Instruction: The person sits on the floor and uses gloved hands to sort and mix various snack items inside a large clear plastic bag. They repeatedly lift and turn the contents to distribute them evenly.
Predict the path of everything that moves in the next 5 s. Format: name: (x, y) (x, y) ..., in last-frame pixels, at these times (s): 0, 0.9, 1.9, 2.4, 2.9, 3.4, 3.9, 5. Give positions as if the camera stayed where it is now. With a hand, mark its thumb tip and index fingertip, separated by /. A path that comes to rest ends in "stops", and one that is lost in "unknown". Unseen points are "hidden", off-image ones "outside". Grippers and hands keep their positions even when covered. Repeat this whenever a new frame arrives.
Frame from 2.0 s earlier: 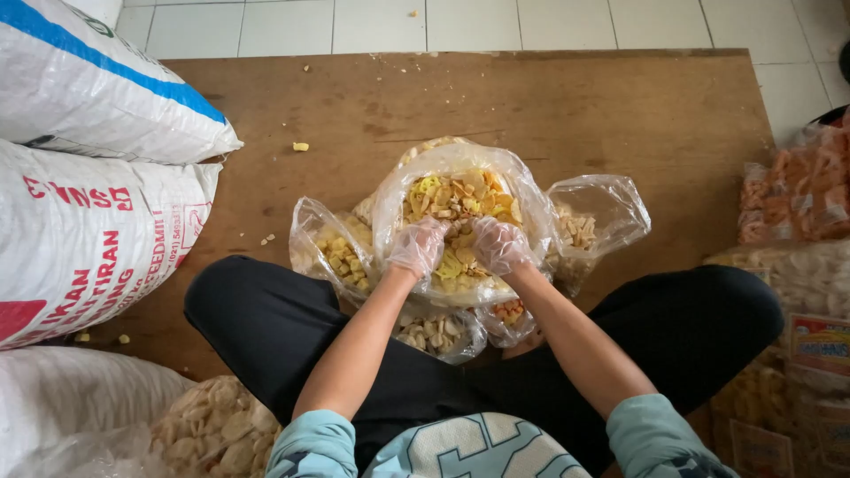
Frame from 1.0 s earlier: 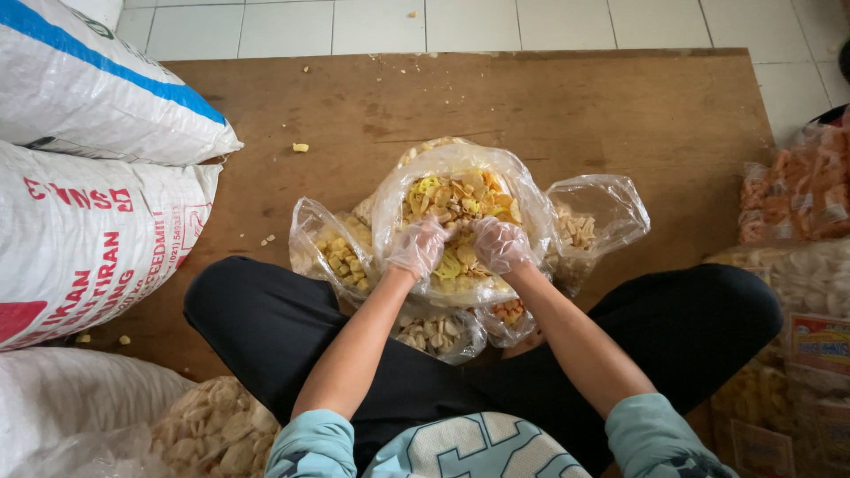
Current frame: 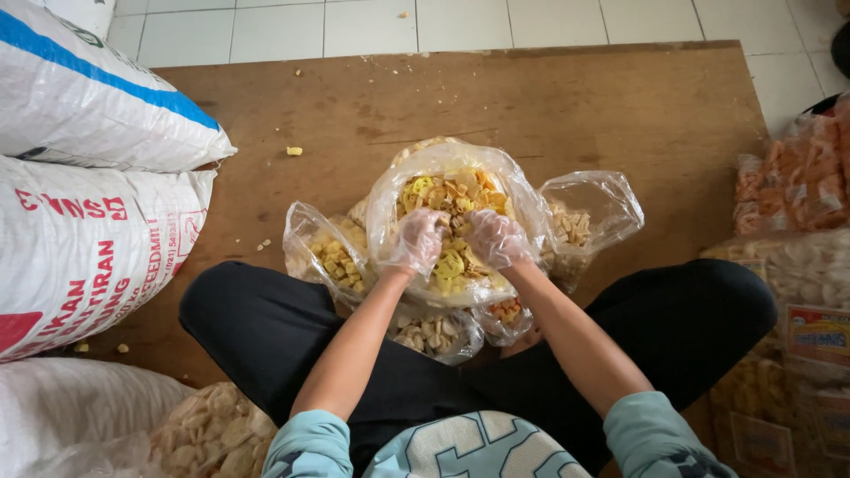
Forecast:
mixed yellow and orange snack crackers: (453, 216) (457, 226) (462, 220) (458, 221) (433, 232) (433, 232) (433, 232) (452, 223)
left hand: (435, 221)/(444, 219) (432, 201)/(432, 191) (434, 229)/(434, 230) (440, 239)/(442, 233) (409, 212)/(411, 207) (319, 239)/(316, 231) (304, 234)/(299, 225) (459, 244)/(430, 258)
right hand: (478, 224)/(487, 227) (475, 185)/(471, 202) (482, 218)/(484, 217) (478, 215)/(483, 214) (429, 218)/(426, 203) (319, 254)/(326, 231) (318, 208)/(335, 210) (476, 255)/(484, 249)

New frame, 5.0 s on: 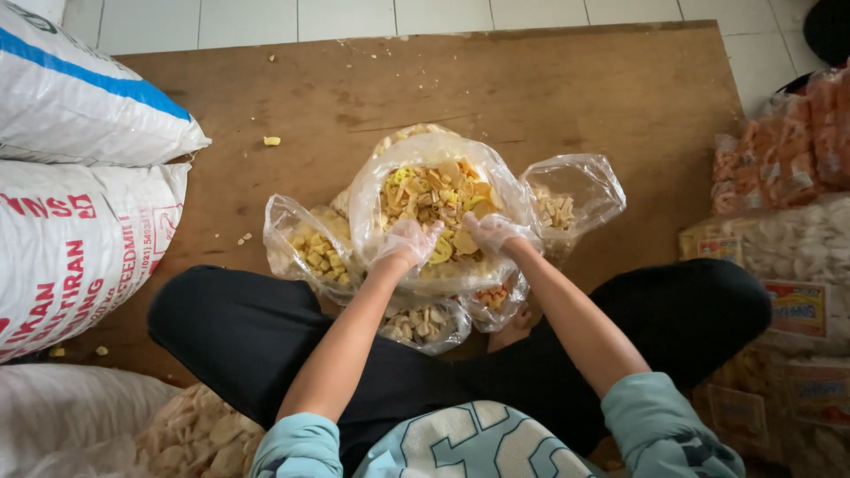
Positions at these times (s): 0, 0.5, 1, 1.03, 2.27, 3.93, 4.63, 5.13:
mixed yellow and orange snack crackers: (438, 207) (442, 214) (439, 208) (439, 205) (438, 214) (451, 222) (443, 214) (443, 214)
left hand: (446, 228)/(417, 244) (449, 212)/(422, 220) (428, 199)/(421, 213) (422, 197)/(420, 212) (408, 187)/(401, 189) (422, 225)/(416, 213) (438, 204)/(447, 203) (448, 216)/(454, 212)
right hand: (464, 239)/(471, 233) (472, 269)/(457, 215) (484, 191)/(455, 207) (483, 189)/(452, 205) (435, 194)/(448, 183) (475, 178)/(465, 166) (434, 220)/(434, 221) (419, 232)/(423, 222)

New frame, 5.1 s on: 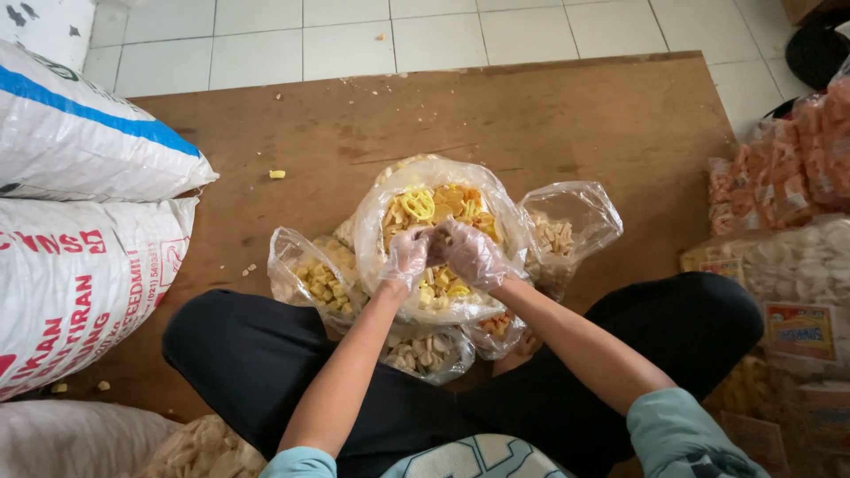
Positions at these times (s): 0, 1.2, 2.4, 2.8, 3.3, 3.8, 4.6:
left hand: (444, 236)/(449, 232) (423, 243)/(426, 261) (413, 229)/(422, 240) (414, 235)/(426, 240) (427, 236)/(425, 240) (346, 250)/(339, 264) (290, 264)/(289, 261)
right hand: (416, 252)/(420, 242) (414, 261)/(414, 255) (414, 282)/(416, 207) (403, 248)/(408, 205) (399, 247)/(401, 224) (342, 249)/(346, 247) (319, 249)/(326, 237)

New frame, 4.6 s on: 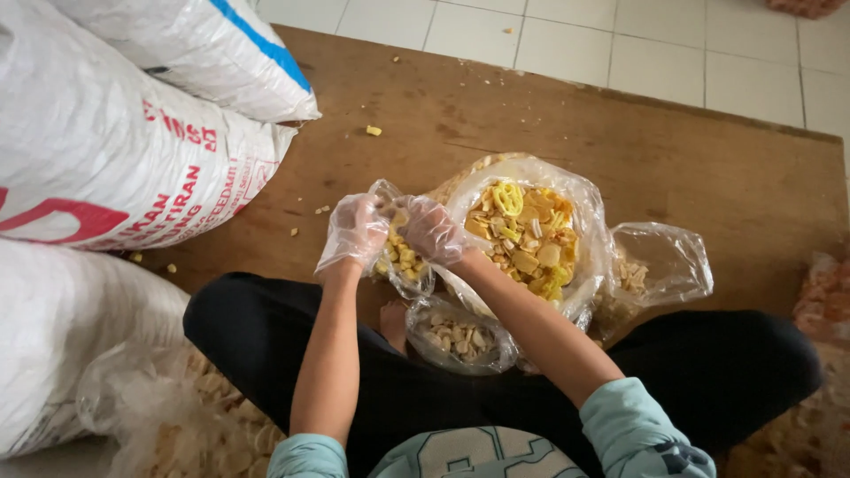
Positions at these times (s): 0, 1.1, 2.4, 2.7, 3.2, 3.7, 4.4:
left hand: (383, 214)/(381, 212) (521, 240)/(484, 222) (492, 237)/(484, 226) (507, 232)/(494, 238) (500, 229)/(489, 218) (496, 240)/(487, 201) (486, 238)/(479, 202)
right hand: (406, 211)/(415, 201) (514, 245)/(537, 238) (507, 229)/(514, 234) (515, 226)/(519, 224) (525, 216)/(526, 213) (547, 211)/(541, 209) (537, 230)/(539, 214)

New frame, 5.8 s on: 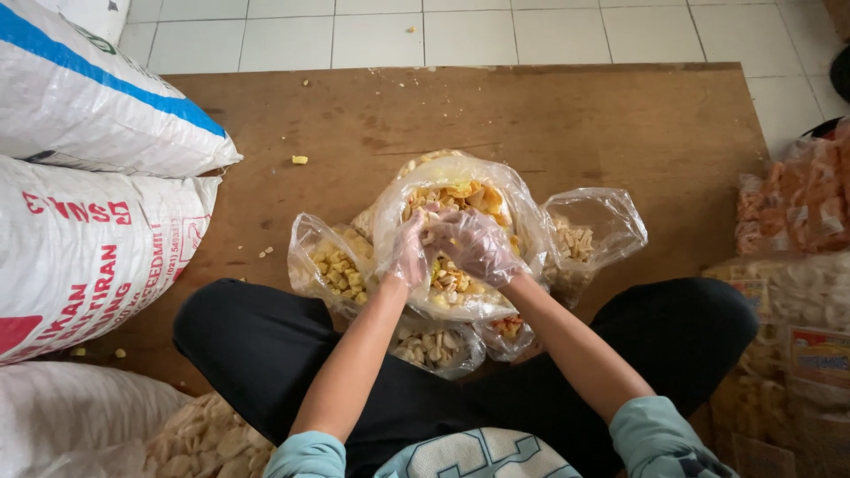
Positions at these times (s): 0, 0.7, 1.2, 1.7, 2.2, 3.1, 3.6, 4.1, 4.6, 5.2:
mixed yellow and orange snack crackers: (458, 232) (457, 235) (457, 235) (458, 238) (458, 240) (477, 245) (477, 245) (452, 250) (451, 244) (454, 239)
left hand: (423, 201)/(440, 203) (443, 234)/(437, 220) (429, 229)/(428, 203) (432, 221)/(433, 203) (441, 212)/(442, 209) (595, 216)/(595, 206) (514, 191)/(515, 188) (429, 236)/(437, 235) (443, 223)/(445, 204) (431, 211)/(433, 209)
right hand: (429, 243)/(430, 230) (464, 228)/(465, 222) (464, 214)/(461, 213) (464, 219)/(461, 218) (461, 224)/(462, 224) (571, 200)/(566, 198) (560, 197)/(561, 192) (463, 244)/(460, 229) (453, 228)/(454, 216) (455, 217)/(461, 213)

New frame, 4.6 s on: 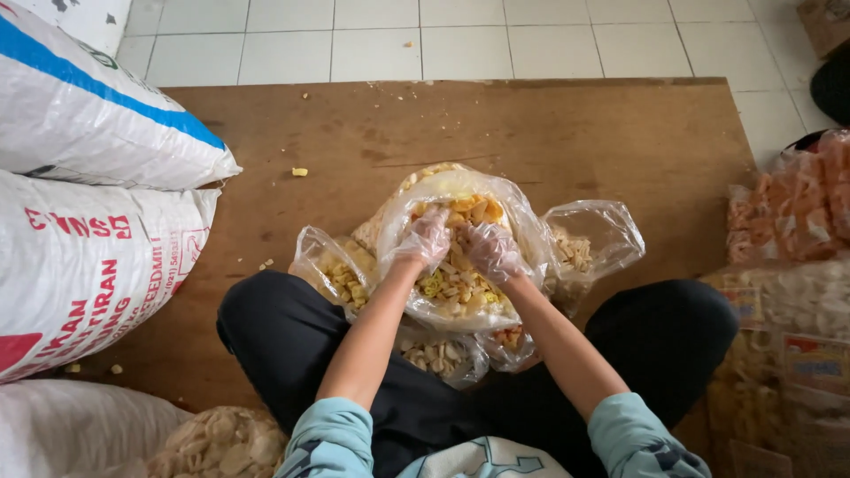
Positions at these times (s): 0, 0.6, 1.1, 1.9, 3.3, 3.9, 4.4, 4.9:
left hand: (445, 232)/(447, 213) (433, 220)/(434, 218) (434, 218)/(435, 207) (433, 221)/(435, 205) (431, 239)/(433, 224) (434, 241)/(429, 242) (442, 234)/(435, 234) (434, 234)/(434, 244)
right hand: (455, 237)/(456, 225) (456, 225)/(462, 222) (459, 218)/(457, 213) (456, 220)/(452, 220) (476, 213)/(467, 220) (439, 216)/(443, 226) (452, 197)/(479, 195) (492, 246)/(507, 251)

